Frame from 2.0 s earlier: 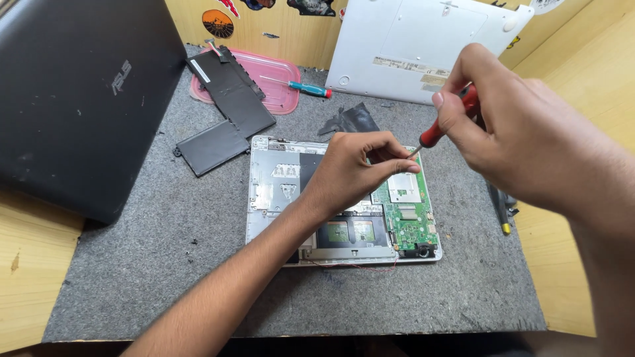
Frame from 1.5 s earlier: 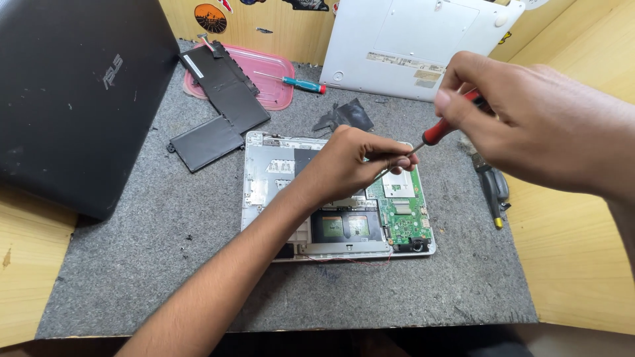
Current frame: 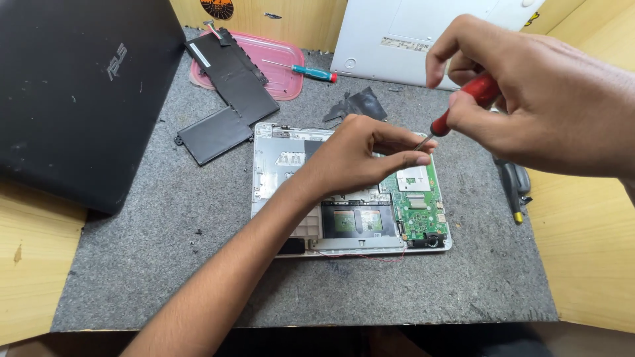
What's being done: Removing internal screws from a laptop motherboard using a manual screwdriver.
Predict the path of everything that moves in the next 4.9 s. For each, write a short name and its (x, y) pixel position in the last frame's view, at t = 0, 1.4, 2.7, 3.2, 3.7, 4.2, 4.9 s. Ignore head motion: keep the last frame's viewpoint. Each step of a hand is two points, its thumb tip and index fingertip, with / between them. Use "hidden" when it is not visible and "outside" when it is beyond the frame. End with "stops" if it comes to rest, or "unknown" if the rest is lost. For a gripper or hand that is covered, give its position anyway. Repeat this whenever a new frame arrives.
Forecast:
red-handled screwdriver: (440, 127) (443, 114) (444, 121) (433, 128) (552, 140) (542, 138) (566, 137)
left hand: (428, 162)/(431, 155) (454, 132)/(467, 108) (451, 135)/(458, 130) (451, 145)/(440, 134) (417, 204)/(422, 162) (416, 204)/(423, 163) (414, 205)/(414, 146)
right hand: (449, 111)/(436, 87) (466, 65)/(463, 64) (444, 109)/(438, 93) (435, 112)/(440, 101) (573, 124)/(563, 133) (555, 120)/(549, 129) (587, 120)/(577, 128)

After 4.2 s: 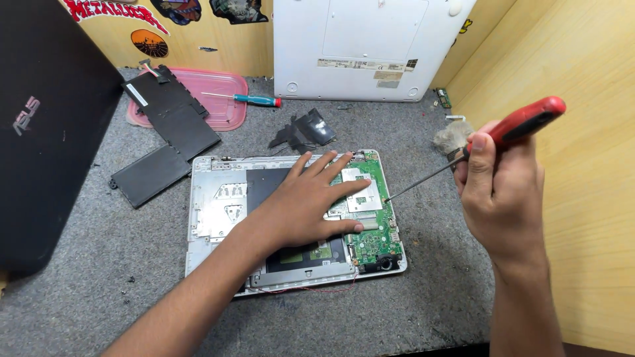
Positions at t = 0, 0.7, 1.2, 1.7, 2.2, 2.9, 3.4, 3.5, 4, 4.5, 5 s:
red-handled screwdriver: (470, 152) (488, 151) (471, 156) (473, 155) (465, 148) (462, 140) (458, 149) (461, 151) (473, 149) stops
left hand: (362, 228)/(369, 183) (362, 228)/(359, 166) (362, 228)/(359, 165) (362, 227)/(359, 165) (361, 228)/(359, 165) (362, 229)/(359, 164) (363, 229)/(362, 178) (366, 230)/(369, 210) (375, 228)/(366, 219) (378, 249)/(367, 236) (365, 217)/(368, 202)
right hand: (478, 133)/(478, 142) (503, 133)/(499, 140) (477, 138)/(474, 145) (478, 141)/(485, 131) (472, 135)/(472, 135) (458, 126)/(447, 142) (448, 154)/(446, 137) (452, 156)/(449, 138) (468, 148)/(467, 134) (463, 150)/(464, 134) (465, 150)/(468, 139)

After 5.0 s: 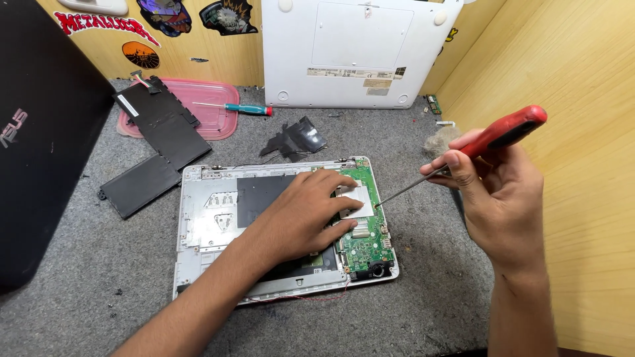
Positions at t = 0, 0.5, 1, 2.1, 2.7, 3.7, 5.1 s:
red-handled screwdriver: (459, 157) hidden hidden (436, 144) (416, 153) (435, 160) (426, 154)
left hand: (356, 224)/(359, 209) (471, 114)/(509, 57) (490, 110)/(482, 93) (442, 175)/(444, 165) (407, 184)/(419, 176) (419, 195)/(424, 185) (419, 187)/(423, 186)
right hand: (452, 156)/(454, 144) (435, 153)/(440, 168) (425, 164)/(440, 177) (450, 102)/(512, 136) (422, 142)/(425, 142) (451, 116)/(435, 124) (444, 145)/(438, 130)

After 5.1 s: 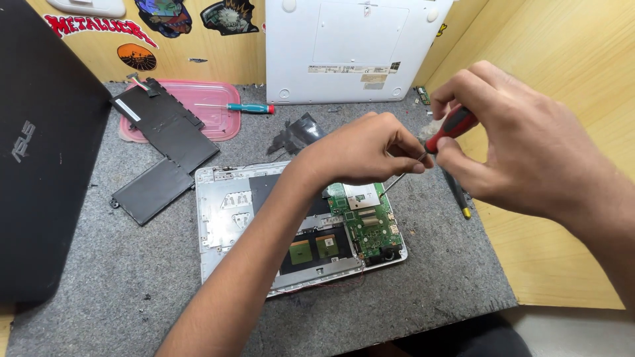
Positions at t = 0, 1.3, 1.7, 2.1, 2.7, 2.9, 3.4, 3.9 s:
red-handled screwdriver: (434, 145) (451, 152) (446, 155) (446, 152) (446, 146) (445, 147) (445, 146) (447, 151)
left hand: (427, 175)/(429, 173) (477, 178)/(454, 163) (473, 182)/(456, 147) (472, 186)/(444, 152) (459, 159)/(461, 152) (460, 169)/(458, 139) (459, 164)/(463, 153) (461, 172)/(456, 158)
right hand: (451, 137)/(445, 124) (478, 128)/(483, 111) (474, 128)/(485, 118) (468, 117)/(491, 110) (481, 135)/(469, 96) (476, 131)/(470, 101) (484, 137)/(461, 122) (475, 148)/(468, 83)

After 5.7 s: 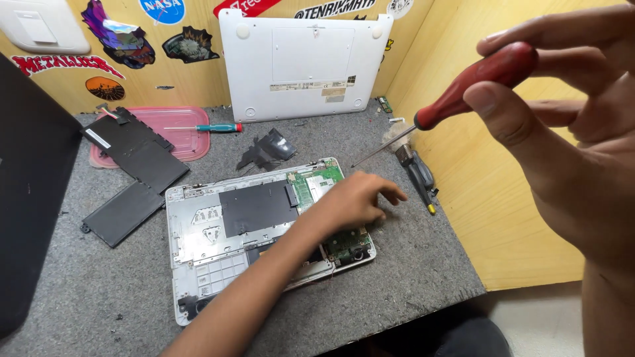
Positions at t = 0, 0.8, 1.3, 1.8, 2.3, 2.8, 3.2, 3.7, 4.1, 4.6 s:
red-handled screwdriver: (429, 118) (354, 109) (353, 110) (353, 109) (355, 109) (354, 112) (363, 115) (360, 94) (362, 99) (353, 91)
left hand: (388, 221)/(402, 199) (357, 125)/(364, 120) (354, 125)/(363, 131) (352, 122)/(360, 129) (352, 123)/(360, 129) (354, 126)/(361, 121) (359, 131)/(364, 123) (365, 100)/(373, 89) (376, 104)/(372, 106) (367, 96)/(360, 91)
right hand: (479, 74)/(517, 39) (365, 77)/(369, 52) (364, 74)/(366, 50) (361, 77)/(363, 50) (362, 76)/(362, 53) (353, 84)/(351, 58) (350, 57)/(367, 96) (356, 61)/(374, 72) (363, 56)/(376, 73) (356, 68)/(357, 60)

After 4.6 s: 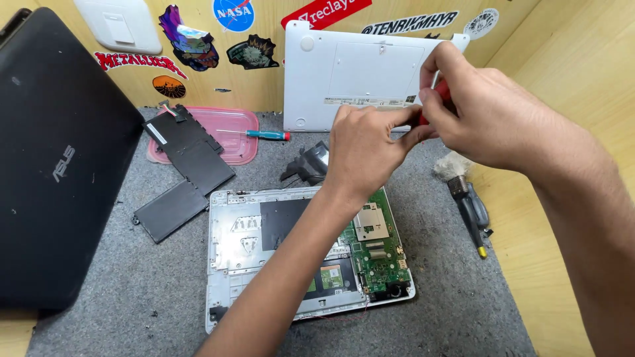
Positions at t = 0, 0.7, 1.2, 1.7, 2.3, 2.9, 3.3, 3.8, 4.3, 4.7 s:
red-handled screwdriver: (423, 119) (417, 122) (414, 126) (409, 133) (415, 129) (415, 130) (417, 135) (413, 125) (419, 132) (417, 124)
left hand: (439, 128)/(430, 118) (432, 131)/(431, 121) (439, 139)/(411, 123) (431, 148)/(419, 143) (434, 133)/(410, 142) (437, 138)/(426, 131) (440, 147)/(422, 129) (433, 135)/(421, 131) (421, 146)/(415, 139) (417, 151)/(405, 147)
right hand: (431, 96)/(433, 87) (430, 109)/(431, 92) (420, 89)/(437, 94) (420, 109)/(426, 93) (416, 95)/(433, 105) (424, 103)/(428, 86) (428, 114)/(425, 93) (431, 87)/(442, 77) (423, 117)/(430, 92) (420, 104)/(421, 75)

